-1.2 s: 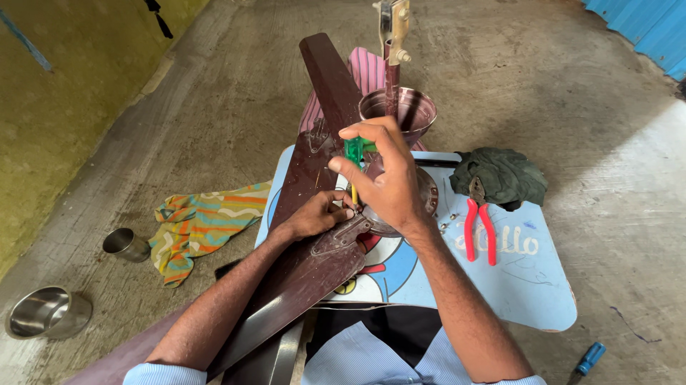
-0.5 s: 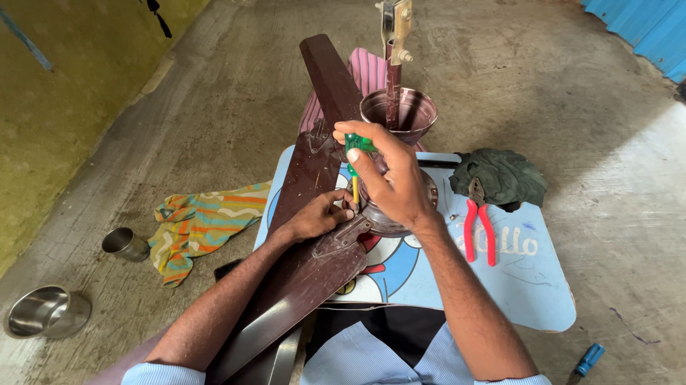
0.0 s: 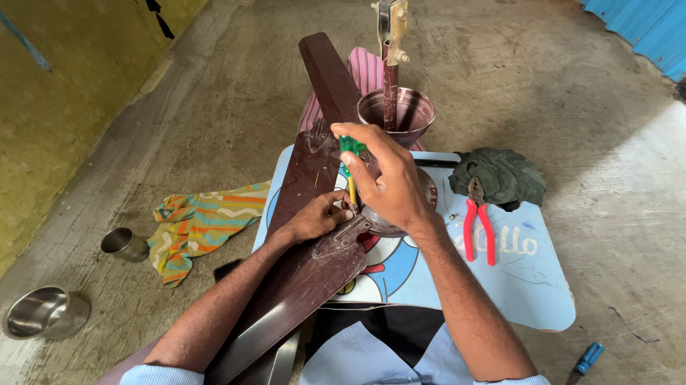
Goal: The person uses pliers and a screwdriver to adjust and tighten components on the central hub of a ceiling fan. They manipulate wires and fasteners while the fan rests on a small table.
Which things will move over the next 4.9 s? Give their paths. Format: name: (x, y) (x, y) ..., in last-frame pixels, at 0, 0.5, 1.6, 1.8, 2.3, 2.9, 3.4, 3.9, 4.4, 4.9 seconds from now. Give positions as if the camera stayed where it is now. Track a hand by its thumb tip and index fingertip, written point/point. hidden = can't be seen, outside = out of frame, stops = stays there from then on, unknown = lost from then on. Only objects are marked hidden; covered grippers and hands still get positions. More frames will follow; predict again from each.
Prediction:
green-handled screwdriver: (350, 167) (351, 168) (342, 166) (349, 168) (352, 166) (356, 163) (440, 186) (406, 228) (398, 217) (482, 206)
maroon fan blade: (292, 294) (291, 295) (290, 293) (290, 294) (293, 294) (284, 297) (291, 299) (304, 291) (309, 298) (280, 266)
left hand: (352, 215)/(353, 211) (351, 215)/(349, 212) (351, 214)/(349, 209) (352, 213)/(351, 208) (352, 213)/(351, 208) (345, 213)/(346, 206) (349, 214)/(353, 209) (368, 211)/(369, 205) (370, 206)/(369, 198) (307, 169)/(307, 163)
right hand: (342, 159)/(339, 129) (343, 156)/(343, 134) (332, 161)/(331, 131) (344, 154)/(339, 125) (334, 157)/(341, 120) (343, 154)/(353, 123) (444, 136)/(437, 118) (375, 214)/(385, 208) (381, 211)/(387, 201) (460, 207)/(467, 202)

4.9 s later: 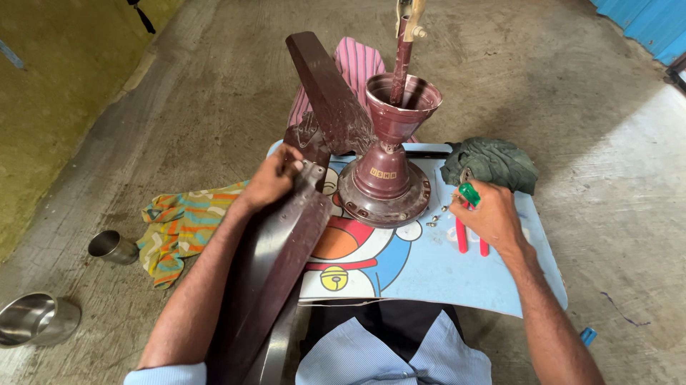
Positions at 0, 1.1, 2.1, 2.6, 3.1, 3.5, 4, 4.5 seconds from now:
green-handled screwdriver: (477, 200) (468, 207) (464, 209) (463, 203) (457, 197) (467, 203) (466, 204) (471, 201)
left hand: (299, 166)/(299, 160) (302, 175)/(276, 160) (326, 192)/(320, 165) (328, 184)/(318, 158) stops
right hand: (455, 202)/(462, 196) (450, 208)/(464, 206) (448, 208)/(452, 201) (450, 204)/(449, 197) (441, 199)/(440, 193) (450, 202)/(449, 199) (448, 203)/(447, 198) (461, 200)/(450, 191)

